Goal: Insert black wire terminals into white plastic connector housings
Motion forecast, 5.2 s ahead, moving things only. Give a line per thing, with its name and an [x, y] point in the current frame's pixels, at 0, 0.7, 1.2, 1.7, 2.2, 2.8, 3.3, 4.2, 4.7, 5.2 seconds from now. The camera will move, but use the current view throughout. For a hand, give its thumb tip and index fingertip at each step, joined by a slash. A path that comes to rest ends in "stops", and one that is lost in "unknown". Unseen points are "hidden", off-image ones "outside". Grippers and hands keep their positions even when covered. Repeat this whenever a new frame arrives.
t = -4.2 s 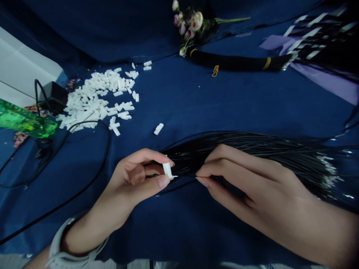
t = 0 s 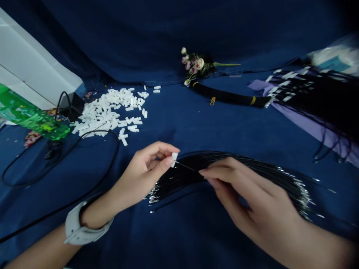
white plastic connector housing: [174, 159] [187, 175] [189, 179] [195, 198] [190, 187] [183, 175] stops
black wire with metal terminals: [241, 187] [257, 180] [254, 182] [262, 196] [254, 184] [250, 173] [250, 174] [247, 176] stops
black wire with metal terminals: hidden [220, 181] hidden hidden hidden [223, 197] [253, 182] [249, 182] stops
left hand: [173, 154]/[179, 153] [187, 171]/[195, 166] [189, 176]/[198, 173] [196, 195]/[206, 195] [193, 183]/[200, 179] [188, 174]/[189, 170] [189, 178]/[187, 167] [189, 180]/[188, 168] stops
right hand: [212, 181]/[199, 178] [224, 172]/[222, 176] [221, 173]/[217, 179] [219, 195]/[206, 201] [213, 197]/[203, 197] [197, 202]/[189, 209] [222, 177]/[214, 180] [225, 173]/[219, 178] [223, 171]/[217, 175] [223, 171]/[217, 175]

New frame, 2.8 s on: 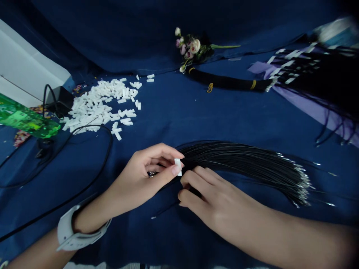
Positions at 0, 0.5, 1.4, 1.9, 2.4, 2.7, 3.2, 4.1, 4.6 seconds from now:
white plastic connector housing: [178, 167] [178, 167] [178, 167] [178, 167] [179, 168] [184, 176] [190, 184] [188, 181] [189, 185]
black wire with metal terminals: [222, 187] [253, 171] [250, 170] [250, 170] [249, 172] [255, 175] [257, 183] [260, 179] [259, 178]
left hand: [184, 165]/[185, 161] [185, 169]/[182, 158] [185, 172]/[183, 159] [186, 170]/[184, 158] [185, 170]/[186, 161] [188, 179]/[192, 168] [192, 189]/[199, 173] [195, 191]/[194, 164] [191, 180]/[189, 174]
right hand: [195, 193]/[187, 200] [220, 167]/[212, 171] [223, 162]/[216, 168] [221, 160]/[214, 165] [221, 161]/[214, 165] [212, 171]/[206, 173] [209, 180]/[209, 191] [213, 177]/[204, 180] [208, 188]/[201, 184]

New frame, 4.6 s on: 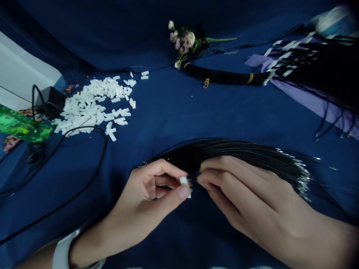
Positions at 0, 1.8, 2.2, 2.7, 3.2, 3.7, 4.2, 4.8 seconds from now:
white plastic connector housing: [185, 187] [172, 164] [169, 161] [172, 167] [173, 169] [172, 166] stops
black wire with metal terminals: [258, 178] [242, 160] [237, 167] [240, 166] [244, 167] [243, 163] [243, 162] [241, 159]
black wire with metal terminals: hidden hidden [211, 183] [212, 185] [217, 185] [224, 178] [227, 176] [242, 173]
left hand: [188, 181]/[185, 175] [180, 168]/[181, 157] [174, 169]/[175, 155] [179, 173]/[179, 156] [180, 173]/[180, 158] [178, 169]/[177, 157] [175, 165]/[176, 155] [177, 166]/[175, 155]
right hand: [205, 190]/[198, 185] [198, 204]/[181, 196] [181, 195]/[178, 193] [183, 196]/[182, 201] [184, 192]/[180, 191] [200, 181]/[183, 185] [202, 181]/[186, 185] [206, 177]/[203, 162]

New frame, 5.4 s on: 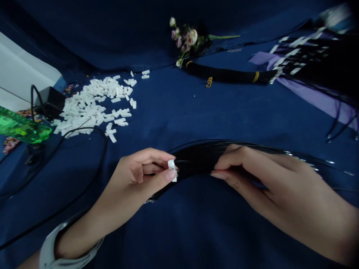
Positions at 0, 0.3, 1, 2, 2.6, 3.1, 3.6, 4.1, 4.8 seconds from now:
white plastic connector housing: [172, 170] [172, 171] [172, 171] [175, 175] [189, 201] [172, 171] [171, 167] [169, 167] [166, 163]
black wire with metal terminals: [250, 177] [245, 171] [248, 173] [248, 171] [262, 200] [238, 164] [239, 169] [244, 169] [235, 158]
black wire with metal terminals: hidden hidden hidden hidden hidden hidden [215, 187] [241, 185] [244, 170]
left hand: [179, 168]/[178, 160] [179, 168]/[178, 162] [179, 168]/[178, 161] [181, 171]/[181, 164] [197, 205]/[200, 194] [179, 170]/[181, 163] [177, 174]/[179, 158] [178, 168]/[175, 155] [172, 158]/[169, 152]
right hand: [219, 167]/[220, 173] [216, 162]/[217, 168] [215, 161]/[216, 167] [214, 162]/[217, 170] [211, 191]/[205, 204] unknown

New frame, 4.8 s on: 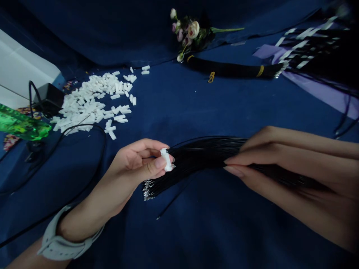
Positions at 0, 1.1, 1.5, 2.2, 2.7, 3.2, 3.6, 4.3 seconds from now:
white plastic connector housing: [167, 160] [168, 162] [168, 162] [171, 167] [180, 180] [181, 186] [178, 180] [179, 182]
black wire with metal terminals: [241, 153] [241, 154] [239, 154] [245, 156] [254, 156] [251, 158] [250, 153] [253, 157]
black wire with metal terminals: [250, 167] [251, 169] [248, 169] [250, 180] [261, 194] [260, 198] stops
left hand: [173, 155]/[170, 148] [177, 156]/[172, 151] [177, 157]/[173, 151] [180, 165]/[177, 157] [190, 186]/[186, 169] [190, 192]/[186, 174] [187, 180]/[184, 169] [187, 177]/[184, 170]
right hand: [236, 162]/[225, 168] [230, 162]/[225, 167] [228, 159]/[226, 166] [218, 174]/[209, 174] [218, 181]/[208, 192] unknown

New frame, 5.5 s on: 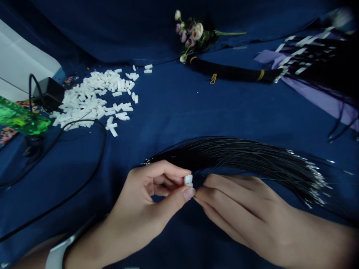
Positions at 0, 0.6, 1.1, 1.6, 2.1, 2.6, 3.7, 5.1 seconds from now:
white plastic connector housing: [189, 184] [177, 170] [182, 176] [184, 180] [186, 181] [176, 163] [177, 169] [175, 163]
black wire with metal terminals: [255, 161] [251, 157] [258, 162] [257, 161] [260, 160] [255, 157] [248, 157] [250, 155]
black wire with metal terminals: [264, 205] [260, 195] [265, 202] [263, 204] [265, 202] [255, 166] [248, 161] [250, 161]
black wire with metal terminals: [216, 169] [216, 169] [216, 169] [216, 169] [216, 169] [216, 169] [250, 188] [250, 165]
left hand: [196, 198]/[197, 183] [187, 177]/[183, 160] [192, 174]/[187, 166] [192, 179]/[189, 168] [199, 194]/[194, 175] [183, 161]/[180, 154] [185, 164]/[182, 159] [182, 167]/[179, 155]
right hand: [208, 194]/[211, 212] [206, 180]/[200, 185] [207, 186]/[201, 192] [207, 190]/[203, 195] [209, 192]/[207, 207] unknown

